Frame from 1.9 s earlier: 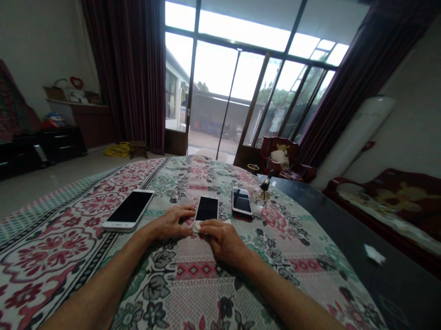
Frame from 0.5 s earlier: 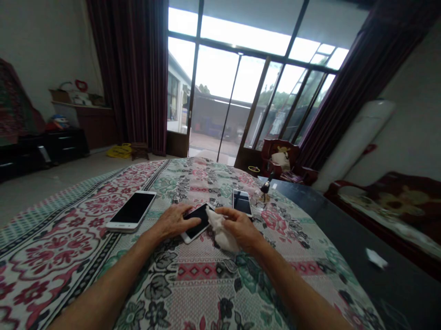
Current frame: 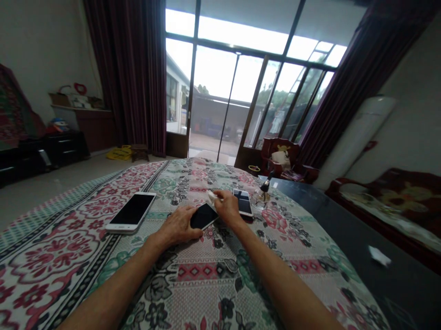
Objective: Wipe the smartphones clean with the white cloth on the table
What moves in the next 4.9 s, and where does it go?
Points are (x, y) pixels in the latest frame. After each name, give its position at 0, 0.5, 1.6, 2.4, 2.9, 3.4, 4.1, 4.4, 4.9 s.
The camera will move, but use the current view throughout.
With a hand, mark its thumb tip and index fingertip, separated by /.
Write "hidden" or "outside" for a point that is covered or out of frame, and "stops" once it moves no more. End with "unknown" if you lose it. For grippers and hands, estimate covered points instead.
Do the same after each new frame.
white cleaning cloth: (212, 197) (214, 206) hidden (225, 200) (216, 193) (216, 197) (218, 198) (218, 195) (208, 228)
white smartphone: (202, 218) (202, 218) (204, 218) (207, 211) (205, 213) (205, 216) (205, 221) (202, 215) (188, 201)
left hand: (200, 231)/(201, 212) (200, 230)/(202, 211) (199, 230)/(203, 210) (198, 224)/(202, 201) (195, 228)/(201, 202) (199, 229)/(205, 204) (199, 231)/(207, 206) (201, 222)/(203, 202) (195, 200)/(182, 195)
right hand: (218, 200)/(213, 195) (217, 205)/(210, 200) (222, 212)/(215, 210) (236, 202)/(232, 198) (229, 197)/(224, 193) (230, 198)/(225, 194) (230, 198)/(225, 196) (226, 198)/(223, 196) (219, 205)/(218, 216)

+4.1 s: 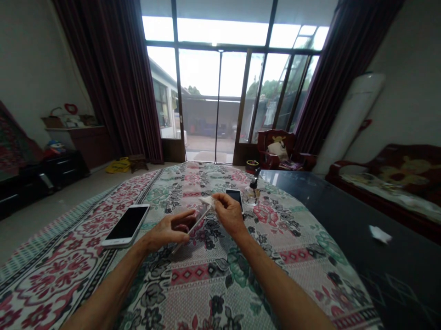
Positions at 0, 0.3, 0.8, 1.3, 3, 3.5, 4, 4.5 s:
white cleaning cloth: (208, 201) (207, 198) (201, 232) (210, 255) stops
white smartphone: (194, 225) (191, 220) (179, 208) (184, 205) (212, 198) (234, 197) stops
left hand: (187, 236)/(195, 211) (189, 228)/(192, 208) (183, 207)/(173, 202) (191, 211)/(177, 199) unknown
right hand: (214, 201)/(211, 200) (210, 202)/(208, 200) (205, 209)/(205, 219) (186, 234)/(186, 217) (222, 207)/(219, 202) (245, 204)/(241, 198) (243, 207)/(240, 203) (243, 207)/(242, 206)

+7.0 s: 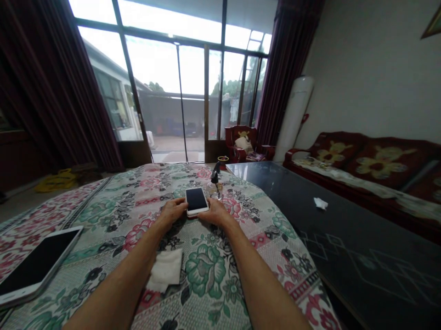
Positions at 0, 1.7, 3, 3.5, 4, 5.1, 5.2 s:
white cleaning cloth: (166, 270) (166, 270) (166, 270) (166, 270) (166, 270) (153, 225) (148, 236)
large white smartphone: (38, 263) (43, 260) (62, 253) (102, 240) (134, 234) (144, 234) (144, 233)
left hand: (191, 204)/(192, 201) (48, 242)/(47, 239) (74, 237)/(77, 235) (108, 231)/(109, 235) (132, 221)/(141, 220) (137, 225)/(145, 215) (137, 226)/(146, 217)
right hand: (199, 216)/(200, 208) (43, 261)/(41, 264) (81, 240)/(83, 236) (113, 223)/(115, 225) (146, 226)/(148, 223) (161, 228)/(145, 229) (156, 236)/(139, 240)

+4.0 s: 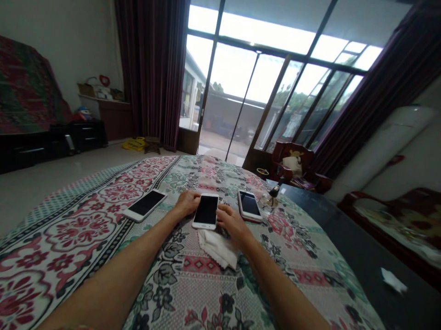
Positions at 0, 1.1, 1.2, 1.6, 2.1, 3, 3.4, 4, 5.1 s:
white cleaning cloth: (217, 248) (218, 210) (210, 217) (208, 215) (208, 215) (208, 211) (207, 198) (207, 206) (206, 214)
left hand: (199, 199)/(203, 201) (202, 204)/(206, 198) (202, 205)/(207, 200) (201, 205)/(205, 202) (201, 225)/(206, 203) (202, 228)/(204, 209) (202, 229)/(203, 210) (202, 228)/(203, 210) (198, 228)/(200, 211)
right hand: (217, 209)/(214, 206) (228, 217)/(216, 211) (221, 221)/(209, 217) (217, 224)/(207, 225) (216, 221)/(208, 220) (214, 217)/(207, 215) (212, 200)/(208, 200) (215, 212)/(207, 209) (214, 220)/(206, 215)

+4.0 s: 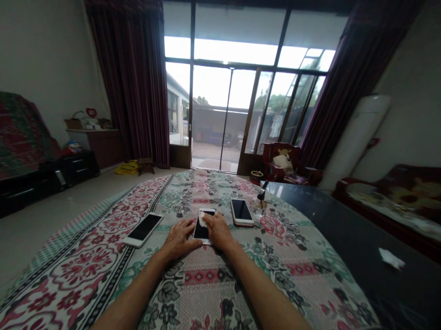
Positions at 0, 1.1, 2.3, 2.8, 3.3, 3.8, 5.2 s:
white cleaning cloth: (203, 219) (202, 227) (198, 223) (199, 235) (202, 211) (202, 223) (197, 218)
right hand: (210, 224)/(203, 223) (210, 232)/(202, 228) (204, 227)/(196, 222) (208, 238)/(198, 235) (207, 212)/(200, 210) (209, 226)/(201, 223) (200, 217)/(197, 218)

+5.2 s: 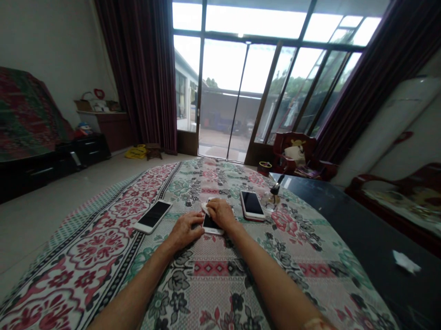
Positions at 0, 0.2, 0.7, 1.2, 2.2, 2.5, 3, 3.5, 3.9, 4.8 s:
white cleaning cloth: (205, 208) (209, 200) (213, 203) (209, 225) (208, 227) (213, 224) (215, 225) (216, 230) (206, 230) (215, 221)
right hand: (209, 208)/(206, 209) (212, 200)/(210, 202) (217, 204)/(213, 205) (213, 223)/(207, 223) (214, 230)/(211, 226) (217, 226)/(213, 226) (221, 227)/(215, 226) (222, 230)/(217, 229) (212, 230)/(208, 232) (219, 221)/(218, 224)

